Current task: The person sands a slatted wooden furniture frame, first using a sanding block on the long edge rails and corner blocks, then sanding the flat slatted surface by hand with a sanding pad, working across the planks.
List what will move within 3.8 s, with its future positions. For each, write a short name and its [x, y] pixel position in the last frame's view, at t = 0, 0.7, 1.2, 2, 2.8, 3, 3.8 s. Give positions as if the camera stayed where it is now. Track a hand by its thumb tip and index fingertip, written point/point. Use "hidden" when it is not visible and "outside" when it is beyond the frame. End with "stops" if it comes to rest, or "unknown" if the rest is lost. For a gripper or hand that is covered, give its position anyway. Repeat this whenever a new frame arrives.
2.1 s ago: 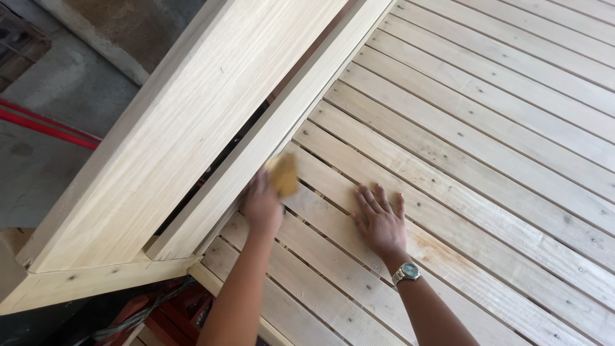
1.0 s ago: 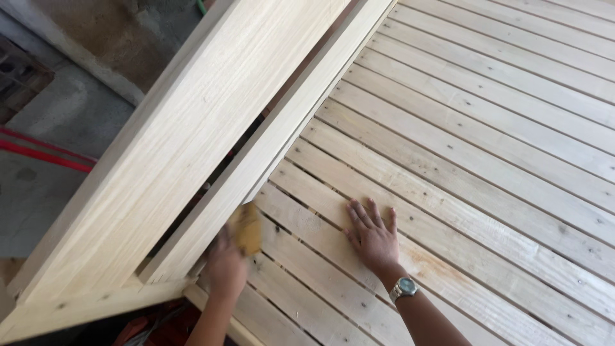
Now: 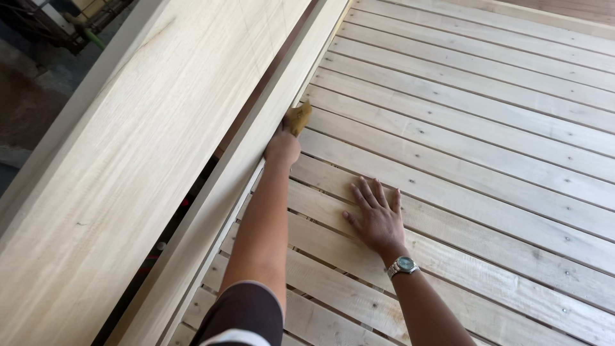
yellow sandpaper sheet: [297, 118] [301, 124] [212, 288] [230, 263] [325, 160] [325, 171] [290, 180]
left hand: [293, 142]/[282, 118] [291, 143]/[284, 114] [208, 317]/[186, 273] [215, 294]/[206, 251] [360, 180]/[365, 156] [343, 196]/[349, 171] [323, 178]/[322, 162]
right hand: [343, 213]/[353, 183] [345, 213]/[355, 183] [332, 211]/[346, 182] [321, 219]/[331, 191] [458, 316]/[489, 288] [456, 318]/[491, 290] [456, 305]/[487, 285]

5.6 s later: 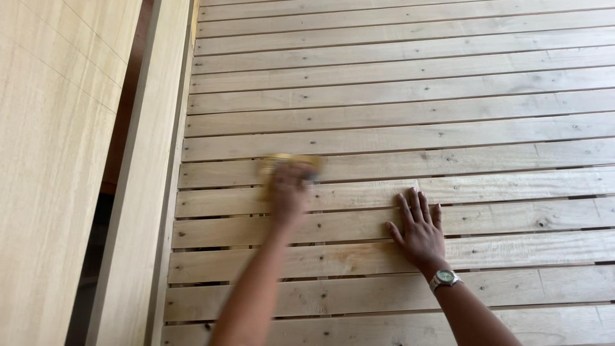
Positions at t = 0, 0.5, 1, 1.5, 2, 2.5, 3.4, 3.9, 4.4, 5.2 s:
yellow sandpaper sheet: [287, 174] [247, 169] [256, 166] [229, 166] [245, 164] [236, 167] [274, 166] [205, 178] [364, 171] [366, 157]
left hand: [302, 180]/[301, 167] [261, 171]/[249, 158] [273, 166]/[249, 158] [248, 167]/[228, 152] [266, 178]/[249, 155] [254, 183]/[254, 166] [290, 182]/[281, 164] [228, 184]/[220, 169] [368, 193]/[376, 169] [375, 175]/[380, 154]

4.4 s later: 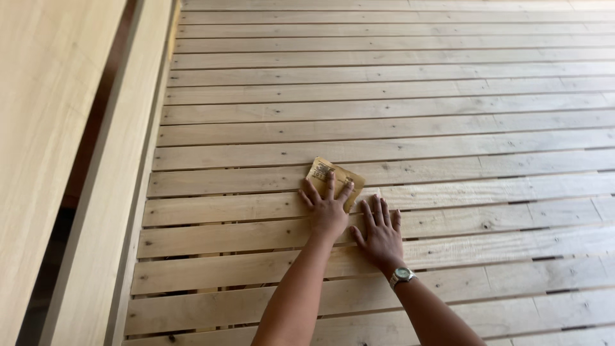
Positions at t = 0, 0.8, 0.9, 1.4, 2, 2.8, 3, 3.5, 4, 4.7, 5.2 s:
yellow sandpaper sheet: [332, 184] [334, 170] [300, 172] [331, 173] [257, 173] [370, 173] [430, 172] [406, 173] [316, 186] [353, 172] [266, 182]
left hand: [336, 204]/[343, 181] [343, 187]/[347, 168] [307, 185]/[301, 162] [339, 190]/[342, 174] [273, 182]/[266, 168] [381, 196]/[388, 183] [441, 194]/[442, 186] [417, 198]/[422, 180] [341, 194]/[334, 177] [372, 179]/[368, 164] [295, 178]/[288, 163]
right hand: [352, 227]/[366, 199] [353, 229]/[366, 201] [352, 230]/[366, 201] [353, 230]/[367, 202] [352, 231]/[366, 203] [444, 216]/[455, 188] [447, 216]/[467, 186] [445, 214]/[468, 187] [447, 212]/[470, 188] [452, 211]/[471, 186] [452, 210]/[472, 185]

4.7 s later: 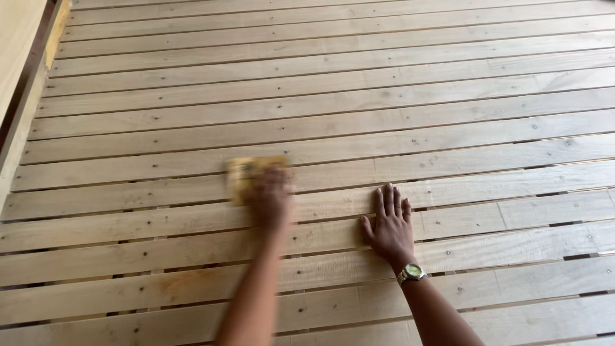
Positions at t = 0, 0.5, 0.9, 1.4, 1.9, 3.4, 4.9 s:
yellow sandpaper sheet: [256, 178] [156, 194] [272, 173] [216, 179] [236, 192] [291, 177] [352, 141]
left hand: [277, 184]/[274, 168] [192, 187]/[185, 171] [285, 186]/[284, 169] [245, 186]/[243, 165] [266, 195]/[254, 177] [317, 193]/[318, 177] [367, 159]/[362, 141]
right hand: [363, 216]/[384, 187] [363, 215]/[385, 186] [367, 215]/[391, 188] [361, 216]/[387, 189] [406, 217]/[416, 190] [426, 212]/[438, 192] [372, 205]/[402, 183]

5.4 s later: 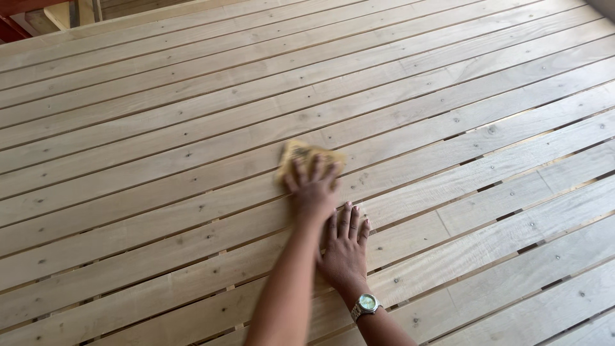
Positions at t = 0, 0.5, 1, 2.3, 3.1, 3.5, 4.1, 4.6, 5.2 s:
yellow sandpaper sheet: [309, 164] [107, 241] [220, 197] outside [6, 271] [112, 232] [56, 255] outside [191, 206]
left hand: [332, 181]/[329, 164] [153, 228]/[133, 215] [242, 208]/[235, 192] [9, 278]/outside [50, 250]/[46, 234] [125, 219]/[131, 210] [88, 234]/[88, 225] outside [207, 205]/[211, 192]
right hand: [315, 241]/[338, 209] [312, 234]/[338, 203] [275, 261]/[297, 230] [142, 311]/[162, 268] [147, 310]/[167, 270] [157, 306]/[184, 263] [151, 309]/[174, 267] [140, 314]/[165, 271] [169, 314]/[187, 276]

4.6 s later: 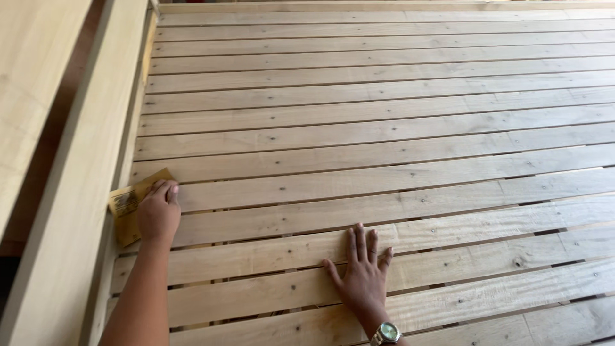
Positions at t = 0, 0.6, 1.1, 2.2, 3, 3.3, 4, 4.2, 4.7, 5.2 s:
yellow sandpaper sheet: [140, 206] [355, 177] [155, 210] [188, 249] [259, 252] [198, 251] [245, 234] [148, 255] [170, 259] [238, 256]
left hand: [179, 188]/[179, 183] [373, 180]/[378, 169] [198, 198]/[188, 184] [218, 254]/[207, 235] [266, 271]/[254, 247] [227, 251]/[218, 231] [248, 248]/[252, 235] [179, 245]/[176, 236] [207, 255]/[205, 239] [256, 271]/[255, 255]
right hand: [326, 260]/[356, 227] [334, 268]/[356, 237] [323, 252]/[351, 221] [342, 241]/[349, 218] [353, 264]/[356, 238] [352, 265]/[356, 239] [353, 267]/[357, 241] [352, 267]/[358, 242] [352, 265]/[356, 240] [354, 261]/[357, 239]

